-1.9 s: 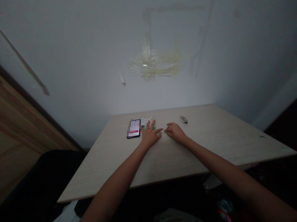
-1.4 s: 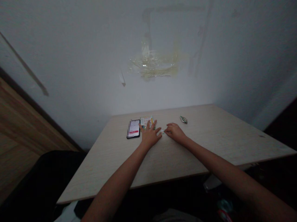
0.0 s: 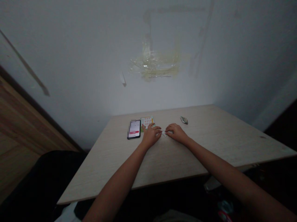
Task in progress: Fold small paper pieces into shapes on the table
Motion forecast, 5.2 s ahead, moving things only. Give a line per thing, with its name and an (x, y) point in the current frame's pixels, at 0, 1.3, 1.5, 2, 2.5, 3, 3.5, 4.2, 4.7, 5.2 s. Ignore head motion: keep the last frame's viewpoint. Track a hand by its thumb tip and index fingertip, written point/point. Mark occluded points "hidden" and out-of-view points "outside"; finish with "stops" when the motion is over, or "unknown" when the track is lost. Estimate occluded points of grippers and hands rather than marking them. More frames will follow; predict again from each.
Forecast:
right hand: (166, 133)/(165, 133) (166, 133)/(165, 132) (166, 133)/(165, 132) (166, 133)/(165, 132) (166, 133)/(165, 132) (167, 133)/(166, 132) (165, 136)/(165, 133) (167, 135)/(165, 132) (167, 132)/(164, 132) (166, 129)/(164, 126)

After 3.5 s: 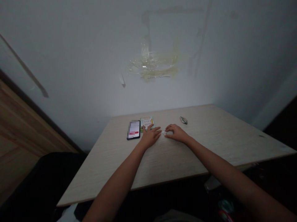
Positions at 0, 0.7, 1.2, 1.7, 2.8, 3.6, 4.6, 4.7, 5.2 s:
right hand: (165, 136)/(165, 133) (167, 135)/(165, 132) (167, 133)/(163, 132) (166, 129)/(164, 126) (165, 131)/(164, 130) (166, 135)/(164, 136) stops

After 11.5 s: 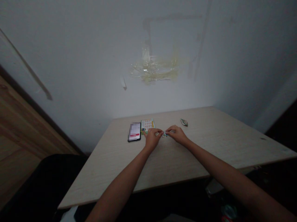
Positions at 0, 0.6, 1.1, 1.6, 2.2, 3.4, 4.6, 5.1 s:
right hand: (166, 133)/(166, 133) (166, 132)/(166, 133) (167, 131)/(166, 131) (170, 127)/(169, 128) (170, 128)/(170, 128) (167, 133)/(170, 133) (167, 134)/(164, 133) (169, 133)/(166, 133)

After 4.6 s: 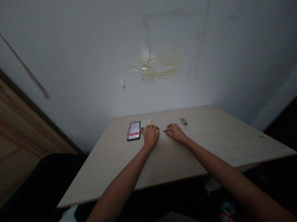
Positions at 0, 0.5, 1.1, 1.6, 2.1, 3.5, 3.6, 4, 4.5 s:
left hand: (159, 132)/(160, 130) (163, 135)/(166, 133) (163, 137)/(166, 132) (165, 138)/(167, 133) (164, 138)/(167, 133) (163, 138)/(168, 134) (163, 138)/(167, 133) stops

